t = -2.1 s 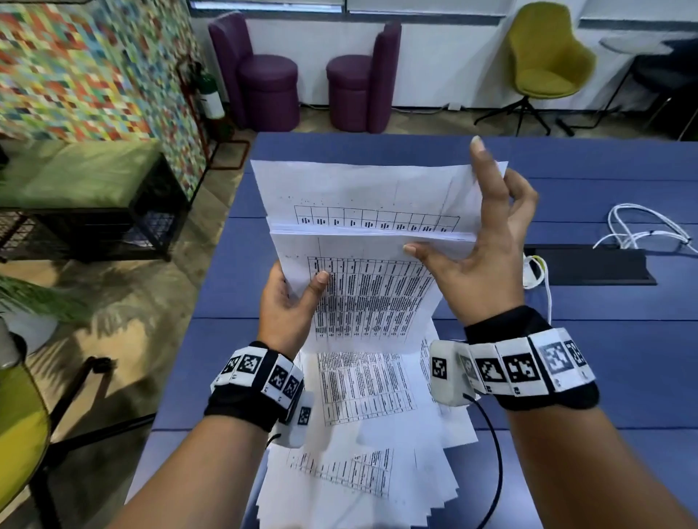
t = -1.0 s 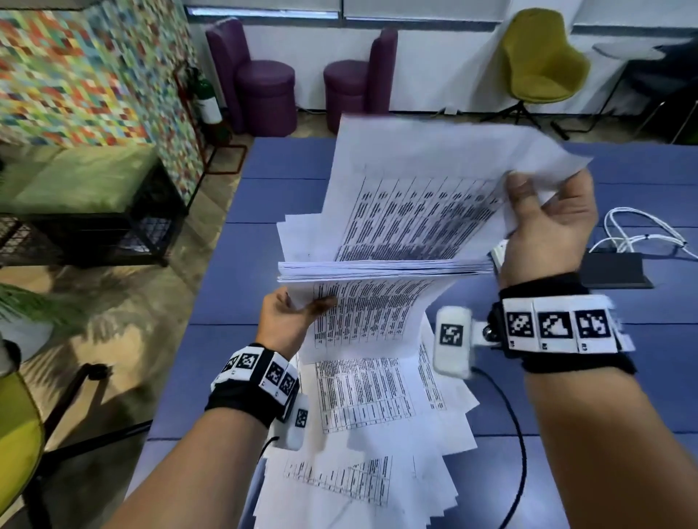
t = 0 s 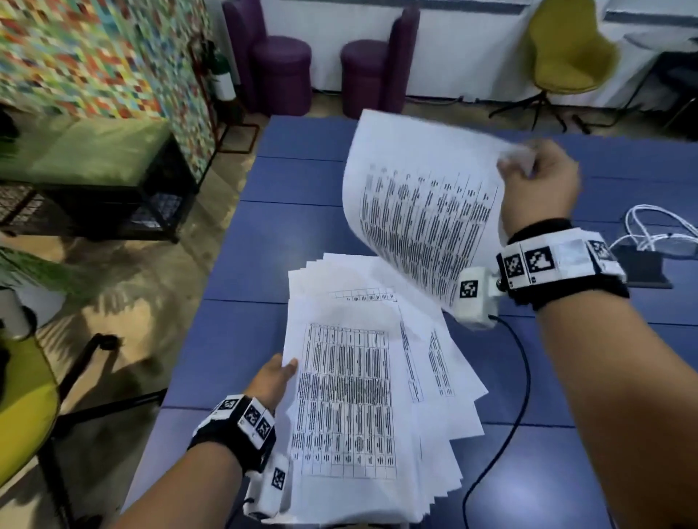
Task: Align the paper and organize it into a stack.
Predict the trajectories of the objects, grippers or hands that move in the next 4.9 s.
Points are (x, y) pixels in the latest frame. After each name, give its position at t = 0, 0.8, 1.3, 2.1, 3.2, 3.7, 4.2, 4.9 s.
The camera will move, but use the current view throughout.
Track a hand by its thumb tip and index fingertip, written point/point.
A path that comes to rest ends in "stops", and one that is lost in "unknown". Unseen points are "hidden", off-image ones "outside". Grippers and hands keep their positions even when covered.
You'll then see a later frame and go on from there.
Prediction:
stack of printed papers: (347, 401) (301, 405) (344, 400) (357, 368) (397, 381) (401, 381) stops
single printed sheet: (428, 213) (371, 401) hidden hidden hidden hidden hidden hidden
left hand: (295, 358)/(293, 355) (279, 339)/(311, 361) (299, 372)/(289, 360) (316, 339)/(306, 332) (314, 361)/(315, 344) (326, 355)/(312, 341) (326, 366)/(307, 331) (340, 354)/(335, 358)
right hand: (505, 157)/(504, 149) (423, 307)/(413, 298) (432, 345)/(444, 337) (415, 352)/(429, 344) (444, 385)/(454, 376) stops

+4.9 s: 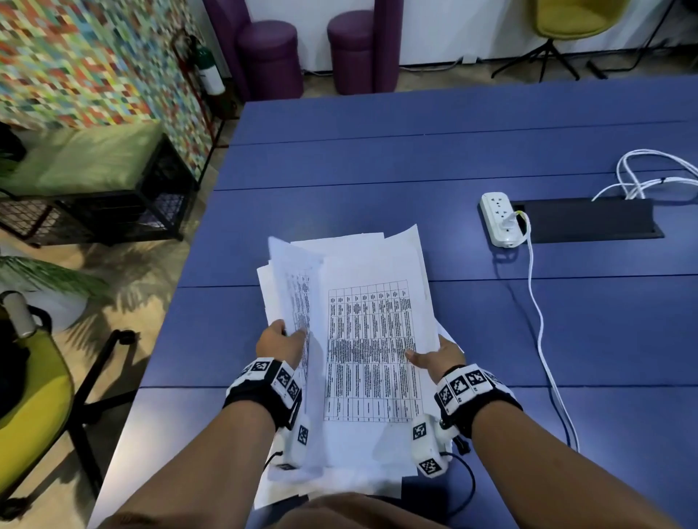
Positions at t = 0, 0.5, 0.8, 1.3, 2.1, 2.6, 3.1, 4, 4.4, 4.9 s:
stack of printed papers: (365, 351) (351, 358) (340, 366) (327, 272) (331, 269) (334, 262) (326, 255) (326, 251) (324, 225) (306, 248)
left hand: (302, 328)/(296, 333) (283, 317)/(280, 332) (308, 348)/(294, 331) (271, 296)/(266, 276) (294, 278)/(288, 251) (293, 247)/(281, 228) (282, 249)/(271, 229) (284, 250)/(268, 223) (278, 233)/(255, 205) (239, 181)/(238, 190)
right hand: (406, 352)/(417, 342) (397, 351)/(424, 343) (382, 354)/(402, 348) (372, 286)/(408, 272) (381, 281)/(395, 265) (372, 266)/(386, 241) (415, 251)/(419, 247) (372, 248)/(386, 229) (368, 215)/(387, 189) (363, 217)/(375, 150)

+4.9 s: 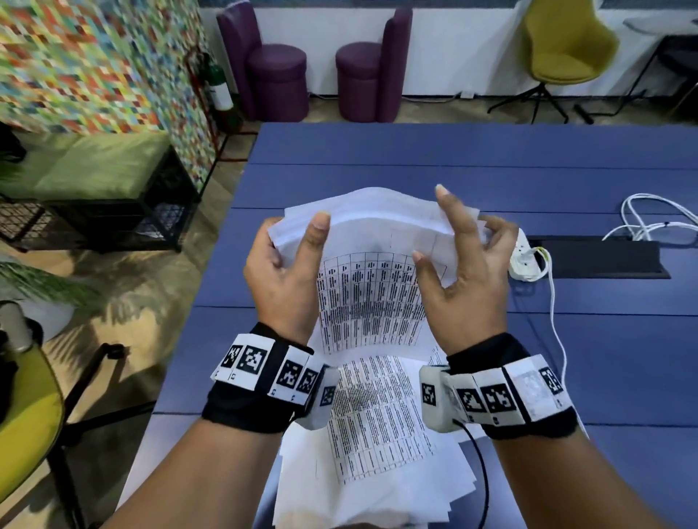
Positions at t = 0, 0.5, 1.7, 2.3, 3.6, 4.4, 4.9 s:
stack of printed papers: (373, 284) (371, 294) (363, 277) (382, 313) (360, 305) (349, 402) (345, 398)
left hand: (317, 216)/(308, 222) (275, 224)/(278, 218) (331, 284)/(320, 265) (357, 324)/(325, 330) (332, 325)/(320, 336) (310, 405)/(295, 411) (303, 400)/(293, 402)
right hand: (423, 254)/(449, 193) (418, 262)/(434, 222) (397, 299)/(396, 296) (401, 338)/(423, 312) (398, 316)/(417, 308) (400, 386)/(414, 378) (386, 387)/(401, 385)

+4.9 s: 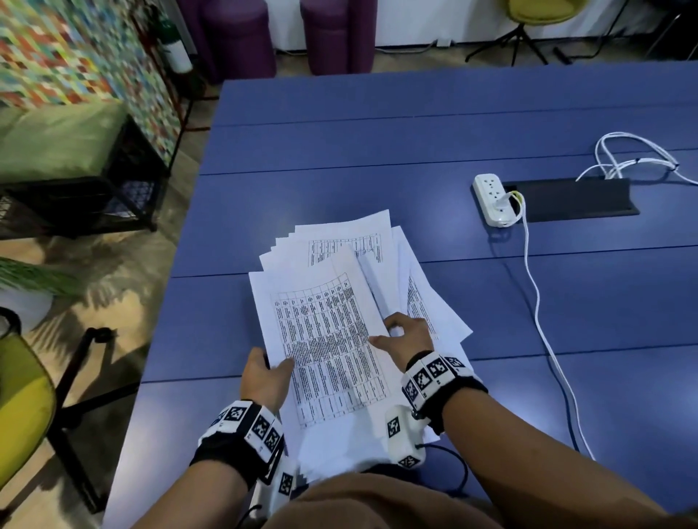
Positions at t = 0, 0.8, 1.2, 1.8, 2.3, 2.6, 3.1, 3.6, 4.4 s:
stack of printed papers: (329, 351) (323, 352) (323, 353) (323, 355) (320, 355) (293, 336) (319, 228) (311, 230) (339, 245)
left hand: (290, 356)/(280, 360) (289, 360)/(278, 352) (286, 369)/(278, 347) (286, 370)/(278, 347) (282, 375)/(277, 351) (285, 364)/(269, 339) (275, 247)/(270, 258) (280, 238)/(272, 224) (318, 241)/(302, 202)
right hand: (368, 336)/(382, 333) (361, 327)/(385, 275) (366, 335)/(378, 305) (372, 330)/(394, 313) (349, 338)/(363, 316) (330, 342)/(331, 326) (365, 241)/(391, 229) (353, 230)/(362, 223) (371, 250)/(382, 228)

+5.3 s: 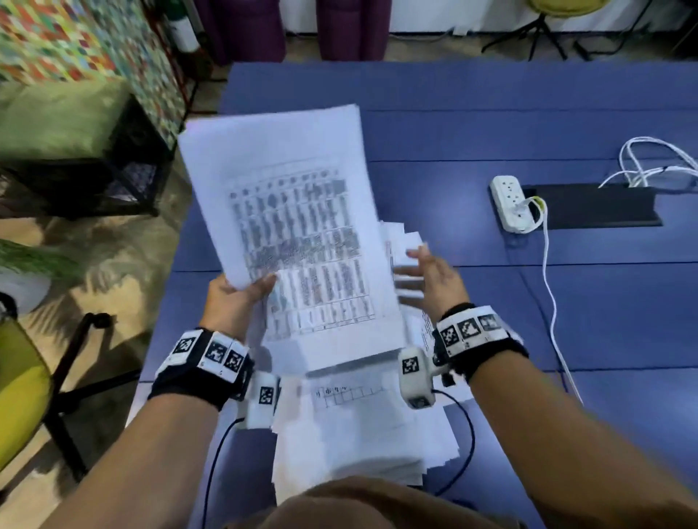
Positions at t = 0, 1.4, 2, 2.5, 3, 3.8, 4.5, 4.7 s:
stack of printed papers: (297, 245) (292, 337) (324, 339) (339, 293) (372, 163) (376, 169) (365, 191) (367, 210)
bunch of loose printed sheets: (360, 382) (364, 143) (329, 322) (351, 271) hidden hidden hidden hidden
left hand: (272, 278)/(266, 270) (266, 355)/(267, 349) (295, 344)/(291, 333) (312, 319)/(315, 289) (293, 227)/(287, 200) (315, 220)/(293, 235) (327, 202)/(296, 200) (329, 210)/(312, 176)
right hand: (416, 250)/(406, 262) (484, 126)/(492, 121) (379, 328)/(397, 314) (384, 305)/(382, 305) (406, 219)/(433, 204) (424, 216)/(452, 195) (400, 215)/(424, 186) (397, 209)/(425, 199)

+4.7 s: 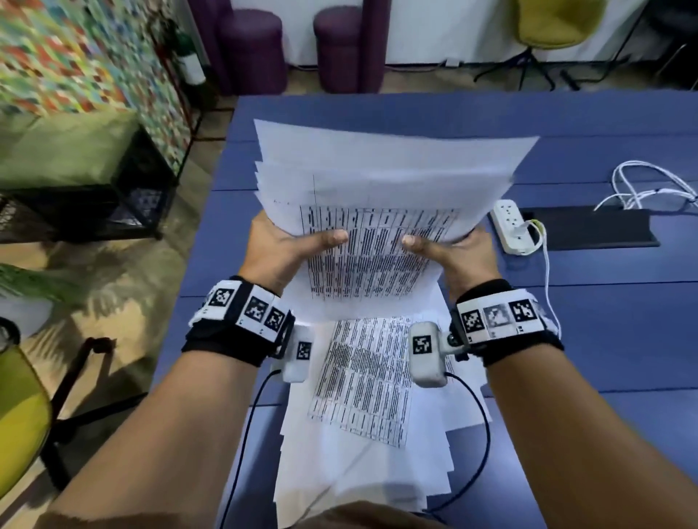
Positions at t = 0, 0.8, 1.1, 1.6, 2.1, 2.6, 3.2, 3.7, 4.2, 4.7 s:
stack of printed papers: (373, 238) (373, 246) (376, 246) (373, 245) (372, 245) (371, 248) (373, 251) (378, 215) (375, 263) (371, 255)
left hand: (337, 238)/(321, 206) (343, 244)/(315, 217) (351, 233)/(307, 196) (353, 217)/(301, 178) (285, 133)/(275, 143) (301, 151)/(294, 159) (337, 204)/(305, 181) (349, 169)/(325, 151) (350, 263)/(310, 255) (353, 283)/(320, 302)
right hand: (403, 237)/(429, 226) (396, 241)/(425, 219) (400, 233)/(444, 208) (435, 223)/(470, 154) (438, 220)/(447, 148) (439, 219)/(452, 167) (433, 209)/(480, 170) (415, 186)/(427, 192) (392, 283)/(429, 275) (392, 279)/(422, 287)

